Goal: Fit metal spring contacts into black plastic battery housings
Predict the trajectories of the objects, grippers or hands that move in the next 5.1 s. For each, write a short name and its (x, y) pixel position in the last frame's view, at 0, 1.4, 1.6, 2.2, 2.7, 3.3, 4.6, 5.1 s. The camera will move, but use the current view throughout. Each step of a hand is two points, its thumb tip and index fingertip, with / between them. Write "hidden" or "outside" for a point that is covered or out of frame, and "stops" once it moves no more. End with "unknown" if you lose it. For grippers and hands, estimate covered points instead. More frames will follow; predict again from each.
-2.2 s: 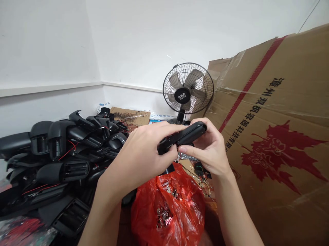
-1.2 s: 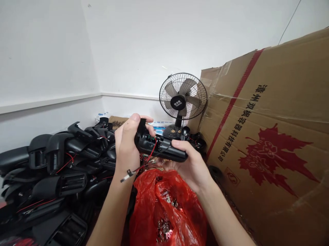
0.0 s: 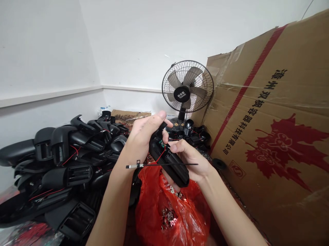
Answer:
black plastic battery housing: (169, 160) (158, 143) (162, 140) (164, 130) (166, 134) (170, 134) (169, 130) (168, 131)
small metal spring contact: hidden hidden hidden hidden hidden hidden (185, 111) (173, 121)
left hand: (164, 111)/(173, 127) (150, 106)/(159, 121) (152, 107)/(160, 118) (171, 120)/(170, 120) (167, 149)/(166, 136) (168, 148)/(172, 136) (168, 139)/(165, 125) (165, 137)/(167, 128)

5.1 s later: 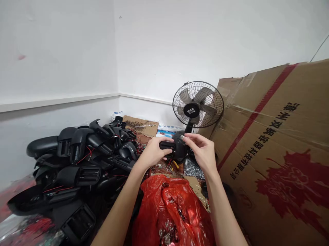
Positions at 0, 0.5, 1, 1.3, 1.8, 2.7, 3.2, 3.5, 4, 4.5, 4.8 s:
black plastic battery housing: (176, 146) (167, 147) (176, 155) (176, 155) (176, 155) (178, 153) stops
left hand: (173, 151)/(175, 143) (173, 136)/(174, 136) (183, 142)/(186, 141) (183, 142)/(185, 142) (183, 144)/(185, 144) (183, 135)/(186, 139) (185, 136)/(189, 139) (185, 137)/(190, 139) (187, 139)/(189, 141) (188, 139)/(188, 144) (187, 140)/(188, 144)
right hand: (185, 138)/(184, 136) (182, 140)/(183, 139) (186, 140)/(184, 140) (185, 140)/(183, 140) (186, 140)/(185, 143) (186, 143)/(184, 136) (186, 141)/(187, 135) (186, 140)/(187, 141) (186, 141)/(187, 140) (187, 139)/(181, 137) (186, 139)/(180, 137)

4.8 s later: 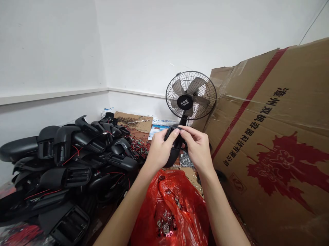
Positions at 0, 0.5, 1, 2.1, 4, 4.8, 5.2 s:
black plastic battery housing: (174, 146) (174, 146) (174, 146) (177, 140) hidden (179, 140) (181, 151)
left hand: (181, 130)/(181, 135) (181, 129)/(182, 134) (181, 130)/(182, 134) (183, 136)/(184, 137) (199, 182)/(193, 173) (178, 151)/(177, 136) (193, 159)/(189, 137)
right hand: (180, 130)/(174, 128) (181, 130)/(174, 128) (181, 131)/(174, 129) (181, 133)/(175, 129) (153, 150)/(152, 144) (190, 133)/(188, 131) (188, 137)/(189, 132)

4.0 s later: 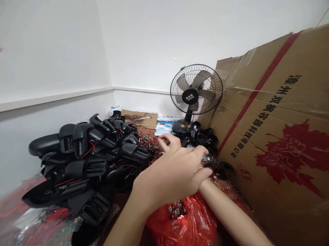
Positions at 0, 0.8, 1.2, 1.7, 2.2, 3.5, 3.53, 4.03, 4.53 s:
black plastic battery housing: hidden (187, 133) (190, 143) (187, 138) (188, 137) (191, 133) (192, 133) (202, 132) (187, 131)
left hand: (210, 169)/(203, 161) (187, 142)/(185, 128) (203, 148)/(198, 129) (195, 146)/(194, 124) (195, 146)/(194, 123) (194, 145)/(195, 124) (194, 146)/(195, 125) (198, 150)/(203, 129) (197, 128)/(200, 135)
right hand: (161, 144)/(160, 138) (197, 126)/(195, 125) (197, 129)/(197, 124) (194, 135)/(189, 135) (193, 139)/(185, 129) (190, 140)/(186, 128) (190, 140)/(187, 129) (205, 126)/(206, 121) unknown

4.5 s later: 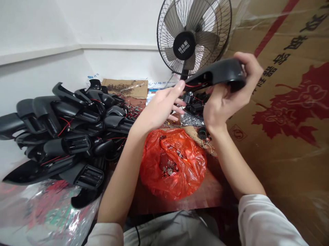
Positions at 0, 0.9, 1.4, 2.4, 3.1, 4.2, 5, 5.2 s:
black plastic battery housing: (175, 92) (149, 93) (156, 86) (172, 100) hidden (174, 112) stops
small metal spring contact: hidden hidden hidden (193, 81) (185, 87) stops
left hand: (186, 85)/(190, 95) (141, 76)/(147, 81) (170, 86)/(160, 82) (177, 105)/(177, 93) unknown

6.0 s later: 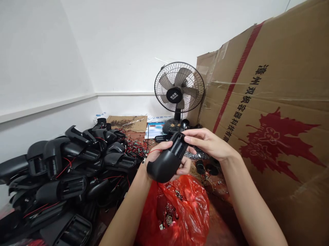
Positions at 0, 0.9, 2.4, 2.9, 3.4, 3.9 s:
black plastic battery housing: (169, 159) (177, 152) (175, 150) (173, 147) (174, 145) (175, 142)
left hand: (172, 139)/(195, 155) (184, 140)/(186, 145) (181, 133)/(186, 129) (186, 152)/(184, 131) (183, 150)/(185, 130) (184, 148)/(186, 127)
right hand: (183, 139)/(176, 139) (183, 139)/(176, 139) (182, 138)/(171, 129) (181, 139)/(171, 132) (178, 136)/(169, 132) (178, 135)/(172, 136)

